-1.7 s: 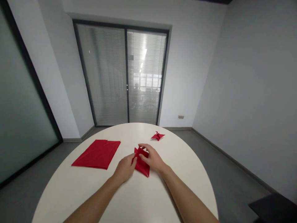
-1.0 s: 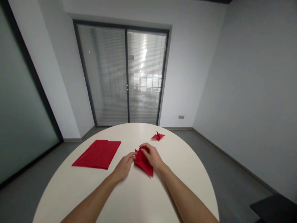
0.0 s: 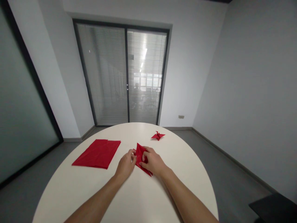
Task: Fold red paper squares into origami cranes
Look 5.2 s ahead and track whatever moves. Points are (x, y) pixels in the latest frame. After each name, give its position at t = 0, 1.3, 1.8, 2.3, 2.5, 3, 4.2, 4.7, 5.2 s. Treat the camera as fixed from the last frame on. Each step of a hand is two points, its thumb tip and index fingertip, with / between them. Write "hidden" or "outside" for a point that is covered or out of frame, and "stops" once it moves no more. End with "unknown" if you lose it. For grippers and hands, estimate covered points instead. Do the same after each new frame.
left hand: (135, 156)/(136, 154) (137, 162)/(141, 156) (137, 161)/(139, 154) (140, 167)/(144, 160) (139, 167)/(144, 159) (135, 163)/(139, 157) (131, 163)/(137, 160) (132, 164)/(140, 160) (135, 166)/(138, 166)
right hand: (141, 164)/(144, 163) (147, 153)/(147, 152) (148, 160)/(144, 160) (150, 161)/(141, 161) (144, 165)/(140, 162) (149, 163)/(144, 162) unknown

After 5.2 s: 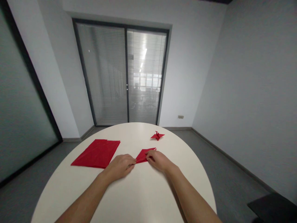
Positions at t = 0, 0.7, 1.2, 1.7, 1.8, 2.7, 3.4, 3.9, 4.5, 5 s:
partly folded red origami paper: (143, 156) (143, 156) (142, 157) (140, 158) (140, 158) (138, 160) stops
left hand: (134, 165)/(138, 166) (133, 163)/(137, 165) (134, 166)/(139, 168) (136, 169)/(142, 172) (136, 169)/(142, 171) (136, 163)/(140, 163) (137, 161)/(139, 161) (133, 163)/(139, 162) (134, 162)/(140, 161) (134, 159)/(137, 160)
right hand: (150, 159)/(148, 163) (149, 156)/(146, 155) (147, 158)/(144, 160) (143, 166)/(140, 154) (142, 169)/(140, 153) (149, 166)/(143, 166) (147, 164)/(144, 164) (149, 164)/(142, 164) (154, 162)/(147, 164) (150, 161)/(144, 160)

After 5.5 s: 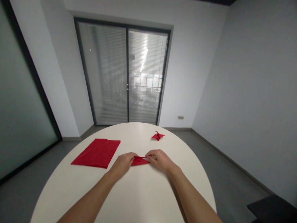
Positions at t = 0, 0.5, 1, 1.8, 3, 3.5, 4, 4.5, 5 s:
left hand: (133, 159)/(139, 158) (132, 156)/(137, 155) (137, 159)/(139, 156) (140, 165)/(144, 162) (138, 160)/(140, 162) (136, 160)/(140, 160) (135, 160)/(141, 152) (136, 161)/(141, 158) (138, 167)/(140, 157)
right hand: (149, 157)/(145, 157) (145, 164)/(140, 153) (146, 157)/(143, 157) (150, 160)/(150, 163) (148, 161)/(147, 163) (148, 160)/(145, 159) (147, 160)/(142, 159) (148, 160)/(142, 161) (153, 159)/(148, 160)

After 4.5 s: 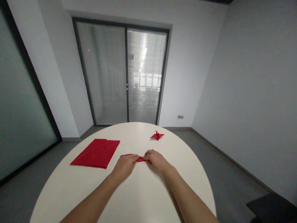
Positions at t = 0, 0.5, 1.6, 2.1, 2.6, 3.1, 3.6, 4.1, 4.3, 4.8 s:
left hand: (136, 161)/(141, 158) (137, 167)/(140, 157) (135, 162)/(138, 158) (134, 158)/(136, 160) (134, 158)/(136, 158) (134, 160)/(136, 160) (133, 159)/(135, 158) (134, 160)/(135, 160) (134, 160)/(135, 161) (134, 161)/(137, 159)
right hand: (147, 160)/(142, 161) (153, 158)/(148, 159) (142, 162)/(138, 162) (143, 160)/(139, 163) (142, 158)/(140, 160) (142, 162)/(138, 161) (141, 161)/(137, 161) (140, 163)/(137, 163) (141, 162)/(136, 159) (141, 163)/(139, 161)

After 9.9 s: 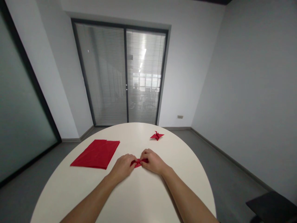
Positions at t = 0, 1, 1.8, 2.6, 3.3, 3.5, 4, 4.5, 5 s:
left hand: (135, 163)/(137, 163) (135, 166)/(137, 169) (135, 169)/(139, 160) (134, 167)/(134, 158) (137, 167)/(139, 161) (137, 166)/(139, 162) (132, 165)/(141, 161) (132, 166)/(140, 163) (136, 159)/(137, 159)
right hand: (142, 162)/(140, 162) (156, 160)/(149, 161) (142, 164)/(143, 153) (144, 163)/(142, 154) (144, 160)/(141, 158) (145, 161)/(140, 161) (146, 168)/(139, 160) (145, 162)/(141, 162) (144, 160)/(145, 163)

